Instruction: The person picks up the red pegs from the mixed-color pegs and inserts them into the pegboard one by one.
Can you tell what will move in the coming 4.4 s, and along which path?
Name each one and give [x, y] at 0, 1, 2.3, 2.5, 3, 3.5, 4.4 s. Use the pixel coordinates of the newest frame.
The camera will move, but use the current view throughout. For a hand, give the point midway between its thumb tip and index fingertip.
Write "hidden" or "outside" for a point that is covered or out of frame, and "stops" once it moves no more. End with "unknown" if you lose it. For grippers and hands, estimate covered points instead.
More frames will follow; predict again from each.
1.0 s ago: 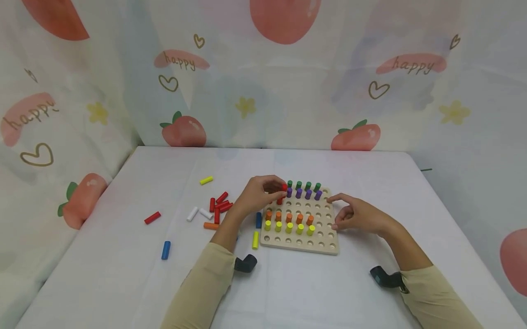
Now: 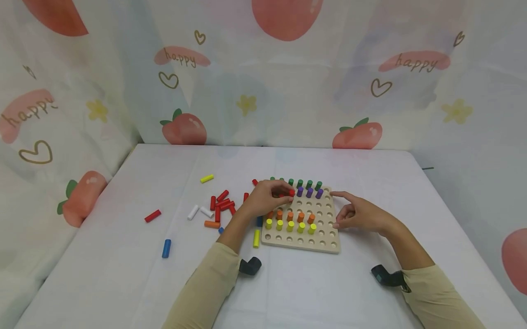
left hand: [302, 195] [302, 197] [302, 198] [301, 198] [299, 196] [292, 191] [265, 183]

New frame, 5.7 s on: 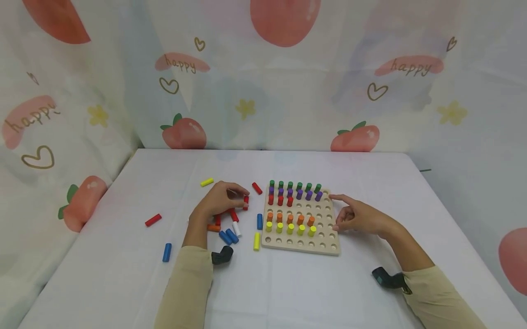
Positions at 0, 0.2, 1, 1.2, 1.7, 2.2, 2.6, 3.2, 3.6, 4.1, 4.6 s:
red cylindrical peg: [245, 203] [245, 203] [246, 200] [245, 200] [245, 197] [251, 192] [257, 185] [272, 190] [280, 193] [291, 193] [297, 193]
left hand: [258, 200] [258, 200] [260, 201] [259, 201] [259, 200] [264, 196] [272, 187] [284, 192] [293, 195] [303, 197] [310, 195]

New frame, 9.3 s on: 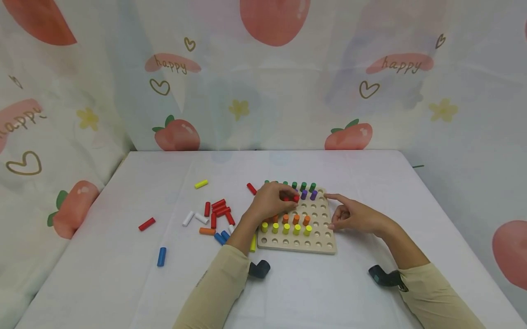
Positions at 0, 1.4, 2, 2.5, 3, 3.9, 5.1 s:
left hand: [307, 201] [307, 201] [301, 200] [292, 200] [281, 196] [267, 189] [258, 185]

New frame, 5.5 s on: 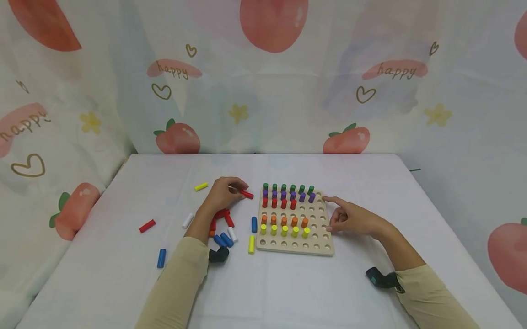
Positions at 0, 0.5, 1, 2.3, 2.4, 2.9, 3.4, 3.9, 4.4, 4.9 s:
red cylindrical peg: [247, 195] [249, 194] [250, 195] [252, 187] [253, 186] [258, 182] [266, 182] [276, 184] [285, 186] [294, 187]
left hand: [256, 191] [257, 188] [263, 191] [265, 189] [266, 188] [271, 184] [279, 184] [290, 187] [298, 188] [305, 189]

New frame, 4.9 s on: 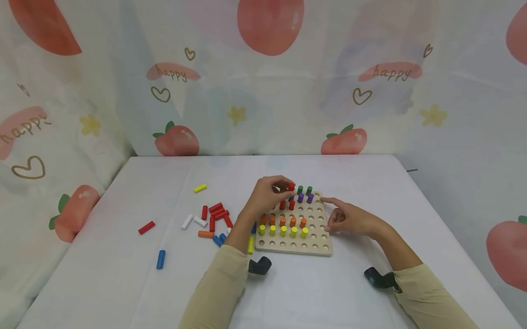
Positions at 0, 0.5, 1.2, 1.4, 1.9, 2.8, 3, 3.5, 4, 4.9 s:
red cylindrical peg: [291, 187] [297, 189] [309, 191] [310, 192] [308, 195] [304, 197] [303, 198] stops
left hand: [303, 189] [310, 190] [322, 194] [322, 194] [320, 196] [315, 200] [315, 201] stops

